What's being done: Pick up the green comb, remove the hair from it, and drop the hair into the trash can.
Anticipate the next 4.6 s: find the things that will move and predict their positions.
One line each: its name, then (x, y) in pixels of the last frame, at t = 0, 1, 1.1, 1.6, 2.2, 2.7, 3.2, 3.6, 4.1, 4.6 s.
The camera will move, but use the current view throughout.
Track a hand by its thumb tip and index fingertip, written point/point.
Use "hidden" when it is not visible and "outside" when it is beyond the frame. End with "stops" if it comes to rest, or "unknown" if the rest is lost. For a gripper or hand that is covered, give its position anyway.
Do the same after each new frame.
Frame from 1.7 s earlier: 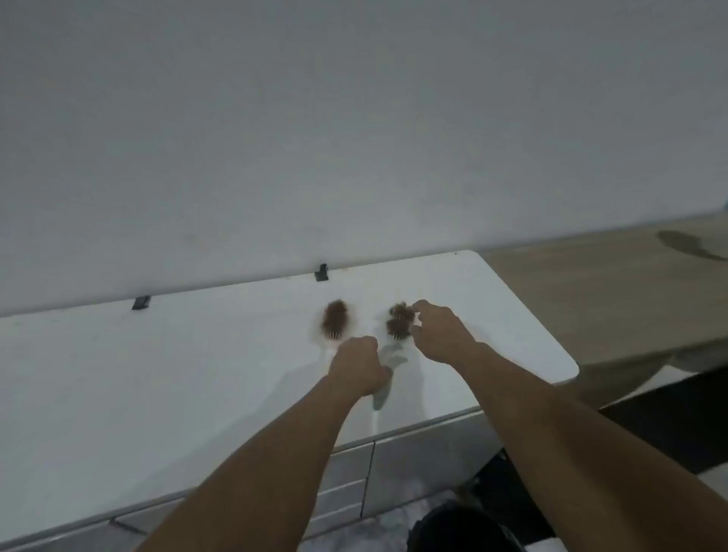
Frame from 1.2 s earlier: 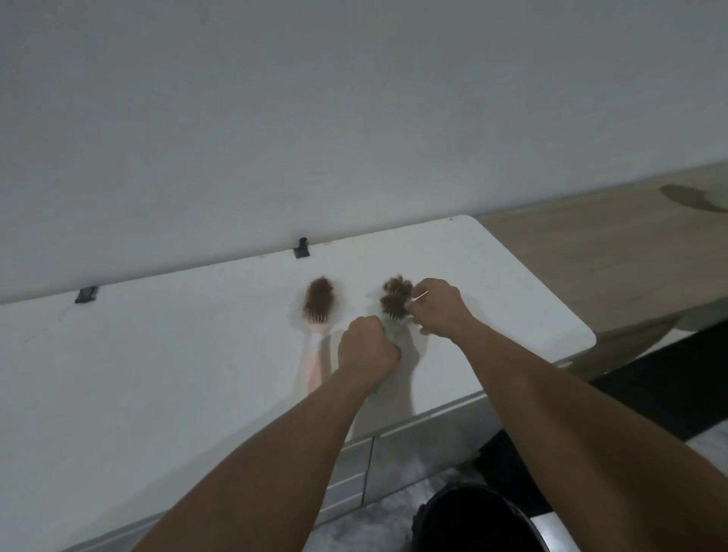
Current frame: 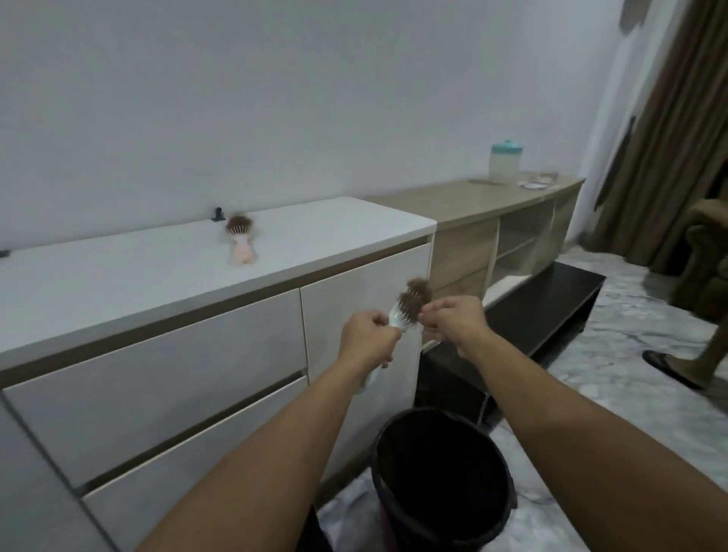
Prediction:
green comb: (395, 324) (424, 439) (421, 445) (420, 467) (418, 465) (419, 463) (419, 460) stops
brown hair clump: (414, 298) (439, 419) (437, 425) (434, 454) (434, 449) (436, 450) (442, 455) (435, 453) (429, 449) (433, 448)
left hand: (397, 333)/(399, 334) (424, 446)/(420, 441) (421, 452)/(420, 449) (430, 462)/(416, 478) (425, 456)/(416, 473) (426, 456)/(417, 473) (426, 456)/(415, 471) stops
right hand: (419, 319)/(422, 311) (448, 431)/(452, 423) (450, 439)/(453, 433) (438, 460)/(436, 457) (444, 454)/(447, 449) (448, 448)/(452, 443) (461, 450)/(458, 447) (446, 457)/(441, 449) (439, 448)/(439, 437) (445, 448)/(444, 438)

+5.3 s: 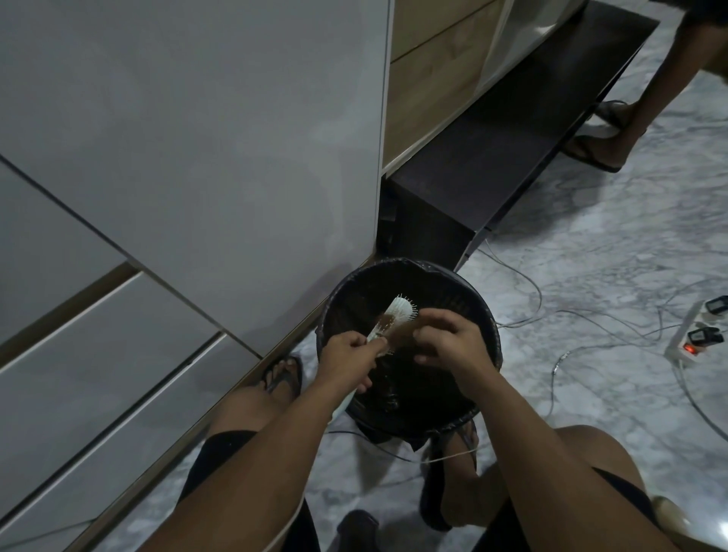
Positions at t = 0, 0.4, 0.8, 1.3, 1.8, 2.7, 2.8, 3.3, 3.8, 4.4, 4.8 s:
green comb: (378, 339) (379, 341) (383, 337) (382, 335) (374, 326) (385, 330) (381, 330) (360, 329) (370, 323) (351, 323) (373, 336)
brown hair clump: (404, 335) (410, 338) (415, 336) (427, 332) (440, 329) (410, 350) (406, 352) hidden hidden hidden hidden
small brown hair tuft: (386, 321) (391, 322) (395, 320) (391, 316) (383, 307) (400, 317) (395, 314) (366, 308) (380, 302) (357, 302) (383, 316)
left hand: (383, 337)/(378, 353) (385, 337)/(380, 352) (390, 339)/(384, 353) (383, 334)/(379, 346) (373, 326)/(372, 338) (382, 332)/(379, 337) (379, 331)/(375, 336) (358, 326)/(356, 338) (370, 323)/(368, 332) (352, 321)/(350, 338) (370, 344)/(374, 346)
right hand: (415, 333)/(415, 317) (424, 338)/(423, 329) (404, 345)/(411, 335) (439, 336)/(437, 329) (457, 336)/(448, 323) (400, 345)/(413, 321) (403, 344)/(404, 336) (413, 339)/(411, 344) (389, 344)/(388, 355) (423, 321)/(418, 339) (420, 348)/(410, 335)

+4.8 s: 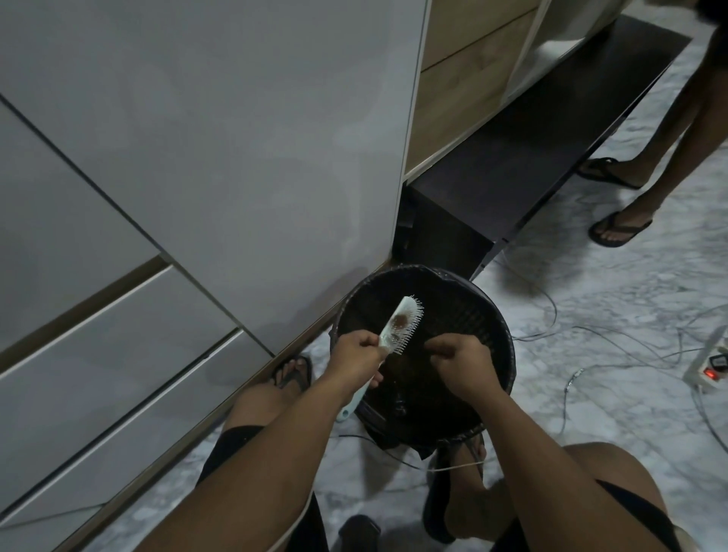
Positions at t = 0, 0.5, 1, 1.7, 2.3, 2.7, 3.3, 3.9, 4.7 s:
green comb: (388, 341) (394, 364) (392, 352) (392, 349) (398, 344) (366, 324) (382, 328) (404, 335) (409, 313)
small brown hair tuft: (399, 322) (415, 344) (406, 343) (438, 344) (425, 356) hidden hidden hidden hidden
left hand: (385, 349)/(388, 351) (390, 368)/(397, 368) (385, 361)/(396, 361) (383, 359)/(393, 363) (388, 353)/(392, 355) (360, 333)/(363, 335) (378, 349)/(378, 332) (400, 361)/(399, 336) (402, 345)/(403, 317)
right hand: (435, 356)/(425, 342) (422, 344)/(412, 337) (411, 352)/(409, 341) (442, 329)/(440, 333) (426, 338)/(425, 344) (441, 343)/(441, 348) (429, 355)/(426, 342) (423, 317)/(440, 309) (452, 267)/(447, 275)

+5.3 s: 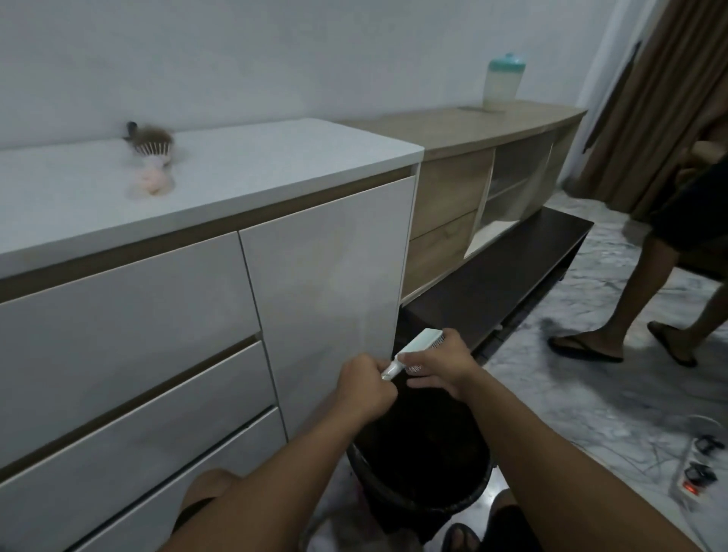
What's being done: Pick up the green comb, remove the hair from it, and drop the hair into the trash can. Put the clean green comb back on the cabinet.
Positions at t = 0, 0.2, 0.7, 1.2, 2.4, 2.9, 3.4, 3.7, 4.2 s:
green comb: (406, 356) (408, 361) (415, 374) (406, 379) (387, 364) (395, 371) (390, 292) (345, 172) (236, 127)
left hand: (386, 386)/(402, 372) (382, 388)/(400, 369) (388, 395)/(401, 368) (386, 399)/(398, 387) (372, 379)/(381, 393) (380, 389)/(381, 401) (378, 324)/(379, 309) (332, 224)/(326, 196) (238, 156)/(221, 146)
right hand: (398, 360)/(424, 341) (412, 360)/(439, 339) (407, 360)/(443, 346) (433, 353)/(433, 344) (397, 358)/(411, 327) (431, 331)/(430, 332) (394, 264)/(424, 247) (352, 136)/(377, 126) (241, 94)/(249, 95)

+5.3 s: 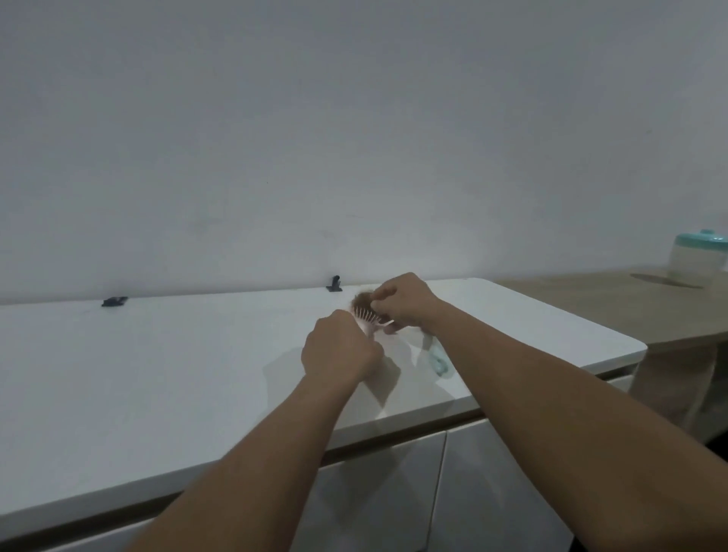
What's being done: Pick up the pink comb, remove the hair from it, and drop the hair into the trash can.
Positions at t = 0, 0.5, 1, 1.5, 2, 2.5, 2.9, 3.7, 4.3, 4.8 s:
pink comb: (364, 327) (370, 336) (568, 424) outside outside outside outside outside outside outside
brown hair clump: (365, 304) (386, 291) (598, 350) outside outside outside outside outside outside outside
left hand: (373, 337)/(354, 338) (366, 382)/(376, 363) (595, 471)/(574, 443) outside outside outside outside outside outside outside
right hand: (377, 308)/(370, 304) (395, 308)/(403, 300) (615, 386)/(622, 378) outside outside outside outside outside outside outside

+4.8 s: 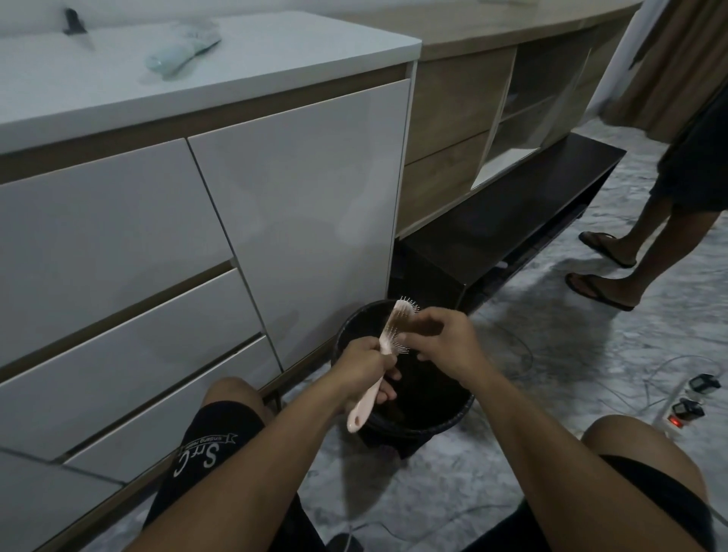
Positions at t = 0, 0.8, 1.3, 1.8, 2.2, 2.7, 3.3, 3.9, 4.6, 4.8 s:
pink comb: (387, 347) (393, 346) (394, 345) (394, 348) (397, 349) (401, 348) (389, 349) (381, 333) (381, 330) (382, 327)
brown hair clump: (404, 326) (412, 327) (414, 323) (416, 325) (421, 324) (425, 323) (444, 319) (432, 323) (425, 327) (422, 326)
left hand: (390, 358)/(395, 356) (395, 361)/(400, 352) (397, 359)/(399, 349) (396, 360)/(400, 350) (396, 363)/(397, 344) (402, 360)/(406, 346) (386, 360)/(387, 355) (383, 339)/(380, 335) (378, 346)/(376, 334) (376, 344)/(379, 331)
right hand: (400, 336)/(405, 323) (407, 325)/(408, 318) (409, 321)/(415, 303) (412, 321)/(419, 305) (424, 326)/(421, 315) (420, 322)/(429, 309) (445, 316)/(451, 307) (439, 328)/(439, 320) (425, 324)/(432, 320) (426, 319)/(439, 308)

